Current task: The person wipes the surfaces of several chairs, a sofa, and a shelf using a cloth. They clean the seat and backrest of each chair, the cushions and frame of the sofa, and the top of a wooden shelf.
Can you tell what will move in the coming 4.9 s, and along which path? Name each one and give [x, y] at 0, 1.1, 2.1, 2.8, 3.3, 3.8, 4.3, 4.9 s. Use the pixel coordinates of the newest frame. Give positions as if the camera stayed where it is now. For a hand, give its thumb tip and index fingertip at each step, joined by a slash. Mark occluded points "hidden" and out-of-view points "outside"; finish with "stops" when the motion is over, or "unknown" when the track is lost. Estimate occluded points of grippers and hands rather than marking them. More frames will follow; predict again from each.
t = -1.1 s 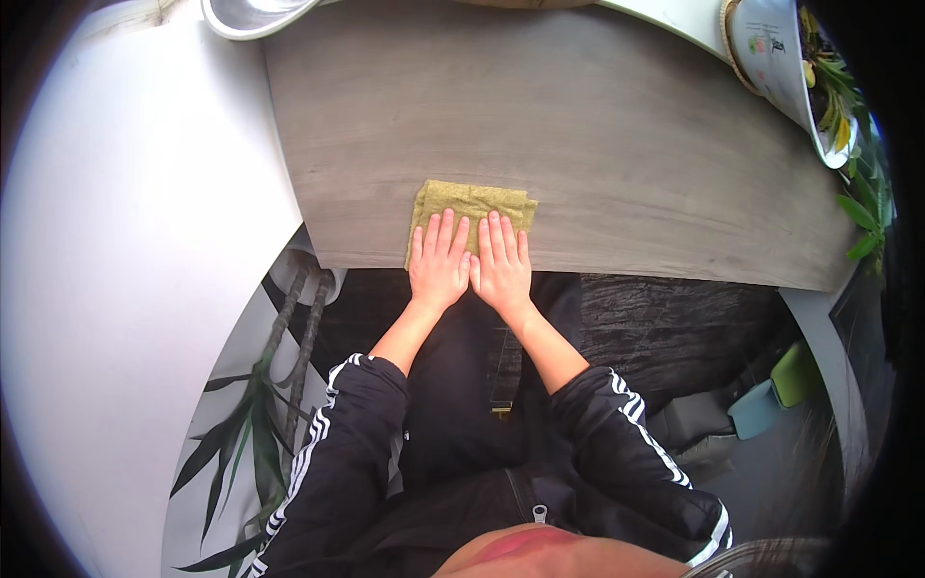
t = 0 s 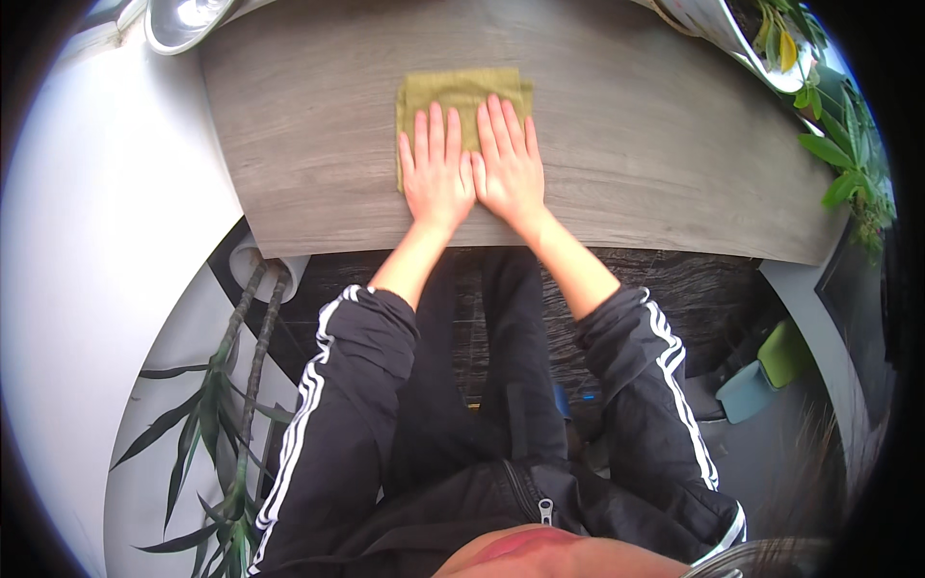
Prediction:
folded yellow-green cloth: [464, 130] [516, 24] [589, 130] [625, 98] [630, 197] [682, 68] [679, 139] [680, 179]
left hand: [470, 155]/[454, 113] [523, 24]/outside [586, 150]/[579, 106] [623, 115]/[616, 75] [624, 214]/[626, 176] [678, 73]/[672, 34] [678, 153]/[677, 114] [672, 197]/[677, 162]
right hand: [474, 155]/[485, 109] [526, 18]/outside [591, 148]/[608, 105] [632, 113]/[647, 77] [634, 215]/[650, 181] [690, 74]/[697, 46] [680, 154]/[697, 123] [680, 197]/[696, 166]

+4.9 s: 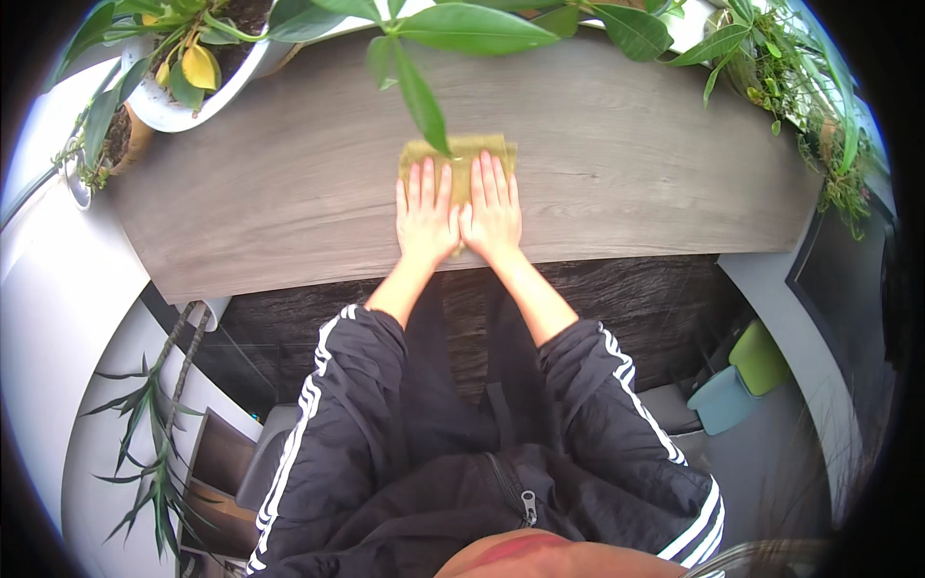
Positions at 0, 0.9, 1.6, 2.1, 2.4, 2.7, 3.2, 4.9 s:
folded yellow-green cloth: [458, 185] [523, 156] [571, 126] [594, 79] [606, 190] [613, 216] [639, 95] [709, 101]
left hand: [459, 208]/[445, 167] [528, 178]/[508, 141] [569, 143]/[564, 100] [594, 93]/[586, 52] [603, 212]/[600, 173] [612, 237]/[607, 203] [639, 109]/[637, 70] [711, 101]/[710, 72]
right hand: [466, 205]/[478, 163] [533, 176]/[544, 133] [575, 141]/[594, 101] [598, 88]/[616, 53] [606, 207]/[625, 173] [617, 232]/[629, 198] [644, 103]/[654, 67] [712, 104]/[715, 78]

